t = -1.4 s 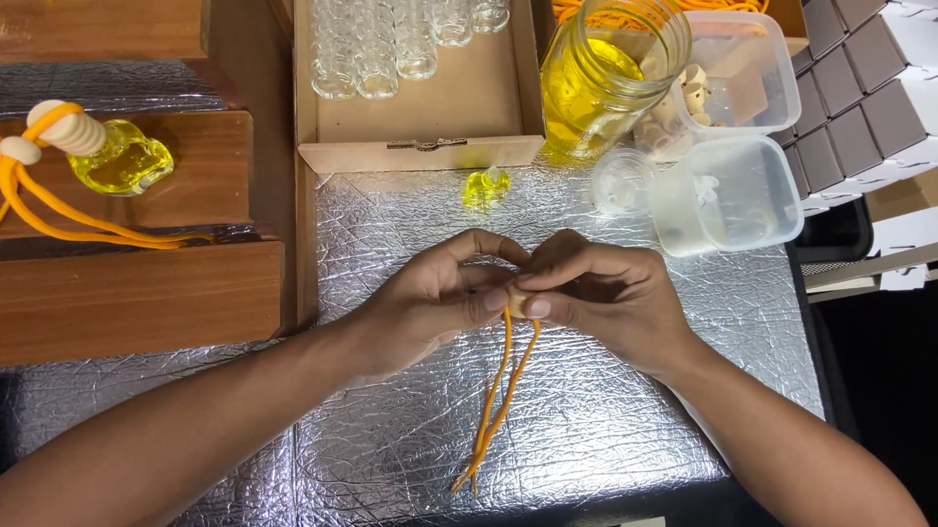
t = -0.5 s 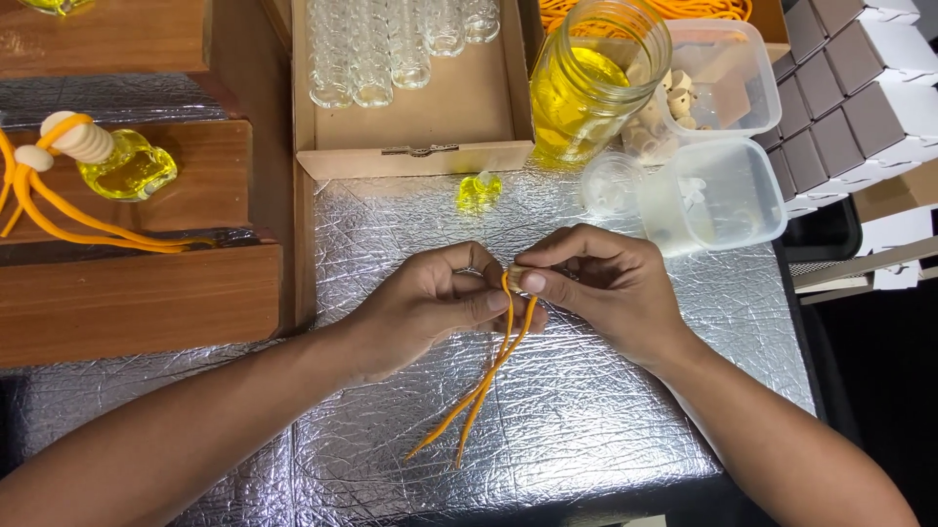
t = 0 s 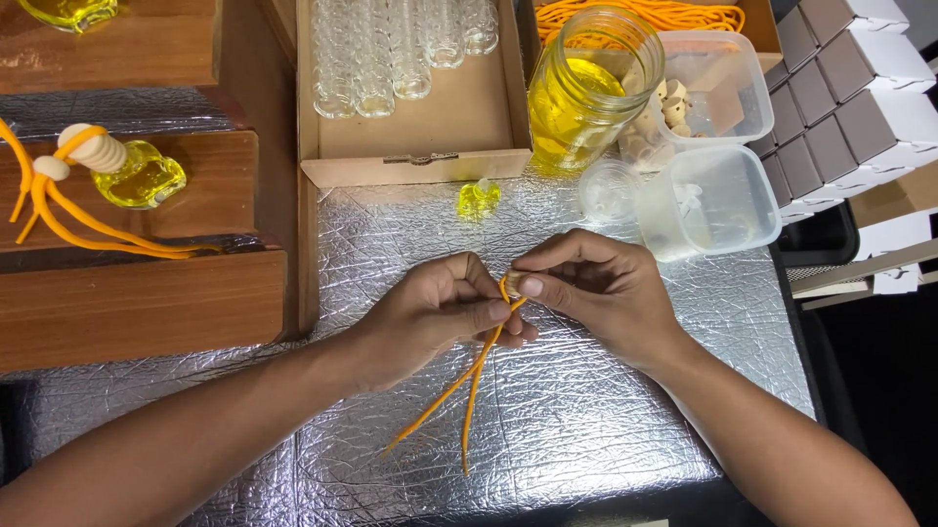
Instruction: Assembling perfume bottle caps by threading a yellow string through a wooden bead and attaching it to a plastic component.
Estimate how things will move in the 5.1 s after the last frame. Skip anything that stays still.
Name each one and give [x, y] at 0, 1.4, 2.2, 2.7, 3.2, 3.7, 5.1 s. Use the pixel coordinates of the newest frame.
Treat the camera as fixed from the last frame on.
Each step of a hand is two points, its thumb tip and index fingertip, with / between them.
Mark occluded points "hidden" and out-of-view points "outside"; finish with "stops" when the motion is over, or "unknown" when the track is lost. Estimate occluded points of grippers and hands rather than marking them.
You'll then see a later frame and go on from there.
ribbed wooden bottle cap: [513, 284] [552, 222] [543, 224] [501, 262] [503, 261] [504, 261] [506, 322]
orange-yellow string: [481, 362] [535, 345] [550, 329] [544, 354] [545, 352] [546, 351] [535, 402]
left hand: [508, 310]/[506, 309] [521, 451]/[517, 455] [533, 419]/[458, 445] [479, 272]/[486, 258] [479, 273]/[491, 255] [477, 279]/[493, 256] [500, 310]/[502, 294]
right hand: [521, 286]/[519, 265] [552, 218]/[558, 200] [551, 233]/[552, 216] [512, 265]/[505, 246] [513, 262]/[505, 246] [513, 263]/[508, 247] [509, 322]/[509, 308]

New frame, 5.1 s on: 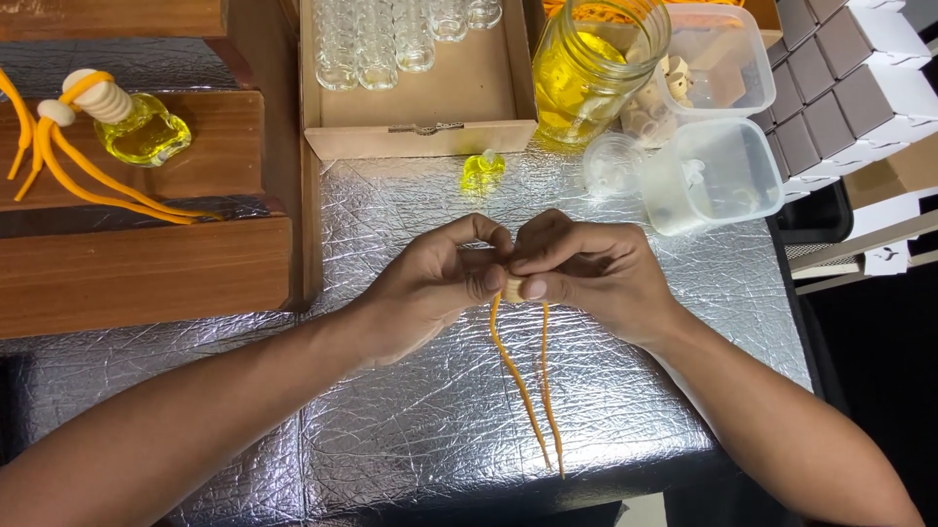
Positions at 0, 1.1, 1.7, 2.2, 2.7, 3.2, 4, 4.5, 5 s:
ribbed wooden bottle cap: [514, 288] [527, 233] [537, 221] [541, 211] [540, 211] [511, 245] [512, 239] [513, 239] [511, 298]
orange-yellow string: [544, 366] [510, 343] [537, 324] [537, 332] [536, 334] [545, 323] [541, 326] [541, 327] [552, 371]
left hand: [508, 276]/[510, 261] [528, 306]/[516, 296] [536, 371]/[550, 368] [533, 422]/[546, 430] [532, 426]/[539, 435] [479, 224]/[487, 220] [486, 251]/[503, 234] [487, 252]/[503, 236] [504, 285]/[515, 253]
right hand: [517, 289]/[517, 274] [535, 232]/[534, 218] [541, 212]/[542, 196] [545, 207]/[547, 194] [543, 205]/[541, 189] [515, 246]/[510, 231] [520, 236]/[515, 220] [522, 238]/[517, 222] [519, 295]/[513, 277]

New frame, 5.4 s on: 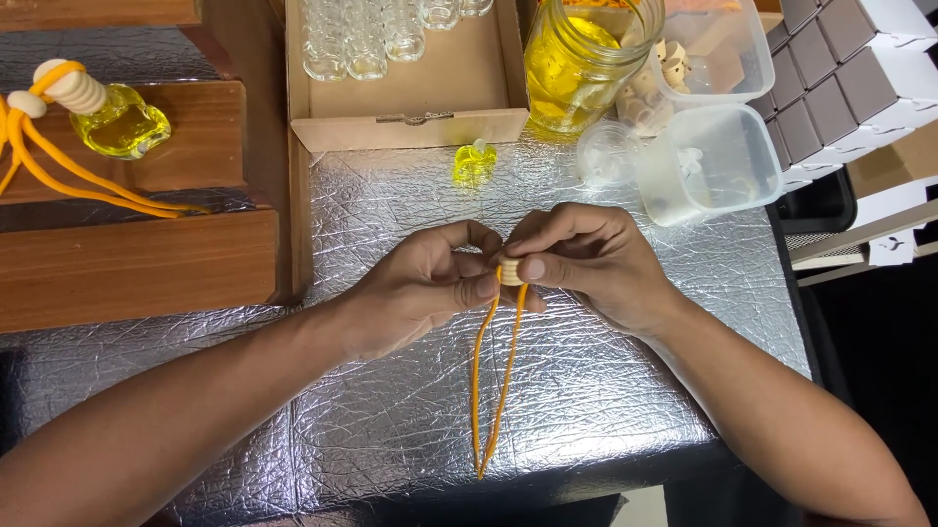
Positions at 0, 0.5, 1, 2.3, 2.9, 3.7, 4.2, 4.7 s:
ribbed wooden bottle cap: [510, 271] [517, 244] [534, 210] [527, 196] [527, 195] [525, 205] [520, 213] [517, 210]
orange-yellow string: [506, 369] [474, 336] [517, 318] [530, 322] [530, 320] [549, 280] stops
small yellow perfume bottle: [475, 162] [475, 162] [475, 162] [475, 162] [475, 162] [475, 162] [475, 162] [458, 154]
left hand: [505, 286]/[513, 264] [520, 297]/[532, 311] [531, 344]/[524, 357] [534, 426]/[540, 426] [536, 423]/[536, 428] [459, 220]/[441, 285] [452, 194]/[462, 139] [461, 191]/[470, 164]
right hand: [521, 271]/[514, 254] [531, 238]/[528, 225] [546, 204]/[547, 194] [541, 197]/[532, 176] [542, 193]/[531, 177] [531, 199]/[520, 183] [524, 210]/[514, 191] [523, 206]/[515, 188]

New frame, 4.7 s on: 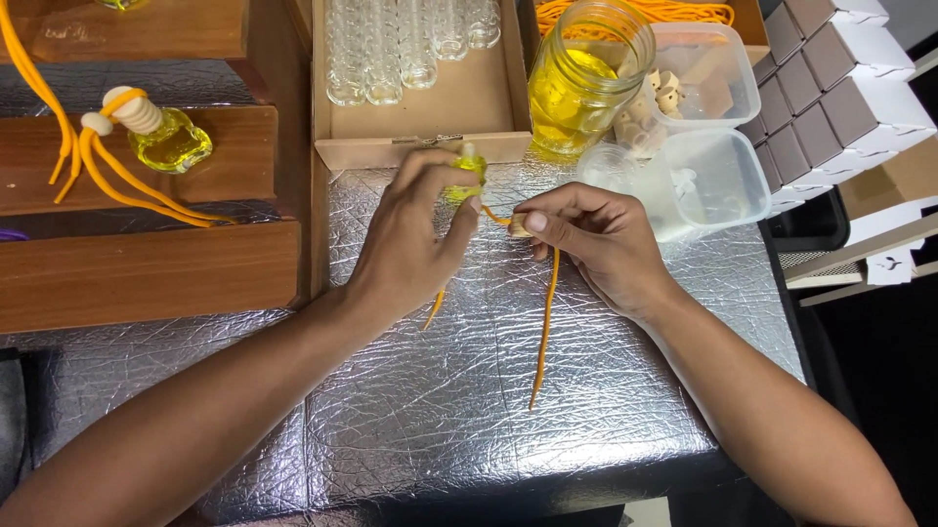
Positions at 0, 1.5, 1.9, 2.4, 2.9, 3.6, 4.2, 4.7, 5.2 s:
small yellow perfume bottle: [465, 174] [500, 257] [501, 254] [499, 253] [499, 262] stops
left hand: [467, 208]/[476, 183] [473, 259]/[500, 254] [499, 272]/[506, 242] [497, 270]/[492, 235] [499, 271]/[495, 252] [484, 263]/[489, 235] [508, 280]/[493, 233] [501, 284]/[496, 259] [491, 273]/[487, 262]
right hand: [524, 222]/[517, 205] [522, 245]/[518, 218] [522, 242]/[521, 213] [517, 248]/[516, 217] [516, 244]/[515, 217] [513, 245]/[513, 219] [513, 246]/[516, 222] [511, 248]/[516, 223] [518, 242]/[523, 221]

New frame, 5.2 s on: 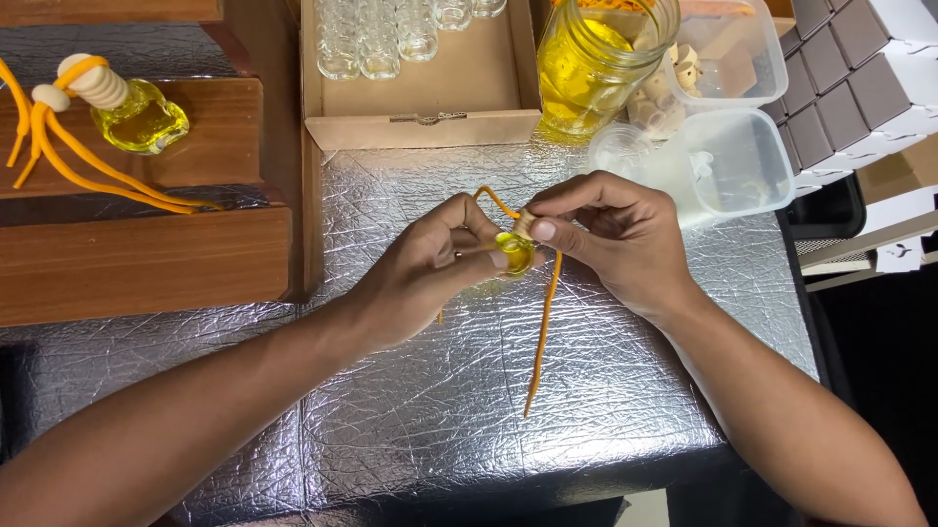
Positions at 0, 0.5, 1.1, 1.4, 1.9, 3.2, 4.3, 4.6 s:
left hand: [501, 267]/[496, 254] [512, 283]/[494, 246] [512, 272]/[520, 250] [510, 272]/[513, 252] [519, 269]/[518, 248] [534, 301]/[515, 262] [537, 309]/[508, 275] [539, 307]/[507, 272]
right hand: [530, 232]/[535, 209] [529, 233]/[534, 210] [533, 227]/[514, 199] [526, 239]/[514, 210] [532, 233]/[512, 212] [524, 250]/[513, 230] stops

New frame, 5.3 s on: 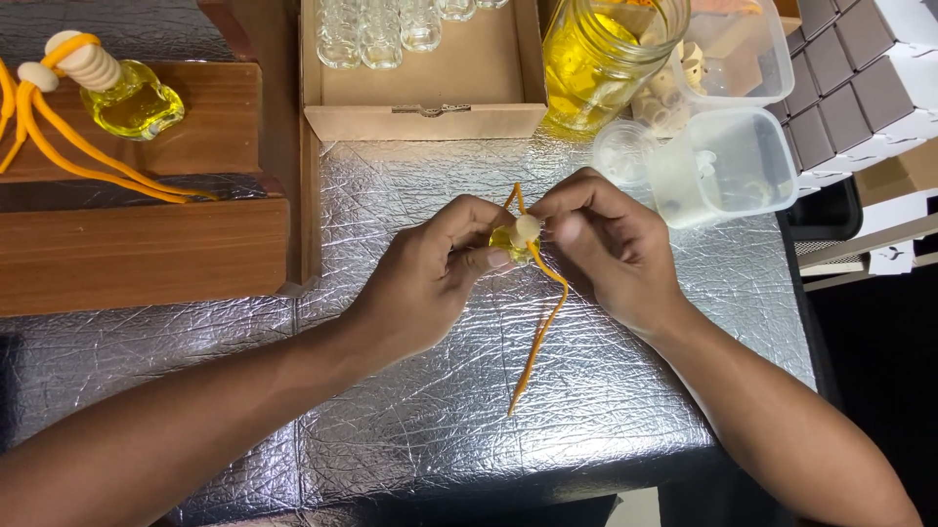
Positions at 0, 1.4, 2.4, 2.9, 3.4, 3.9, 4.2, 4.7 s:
ribbed wooden bottle cap: [526, 230] [497, 218] stops
orange-yellow string: [560, 300] [458, 279] [521, 243] [517, 219] [521, 244] [512, 245] [524, 253] [513, 257]
small yellow perfume bottle: [510, 243] [488, 234] stops
left hand: [504, 254]/[515, 227] [446, 231]/[484, 231] [509, 259]/[537, 214] [500, 241]/[508, 227] [500, 253]/[513, 233] [506, 261]/[513, 255] [511, 276]/[521, 246] [503, 265]/[500, 269]
right hand: [553, 217]/[531, 210] [511, 257]/[523, 188] [554, 231]/[557, 228] [558, 244]/[562, 242] [514, 272]/[525, 269] [512, 277]/[519, 269] [511, 278]/[519, 268] [517, 282]/[521, 285]

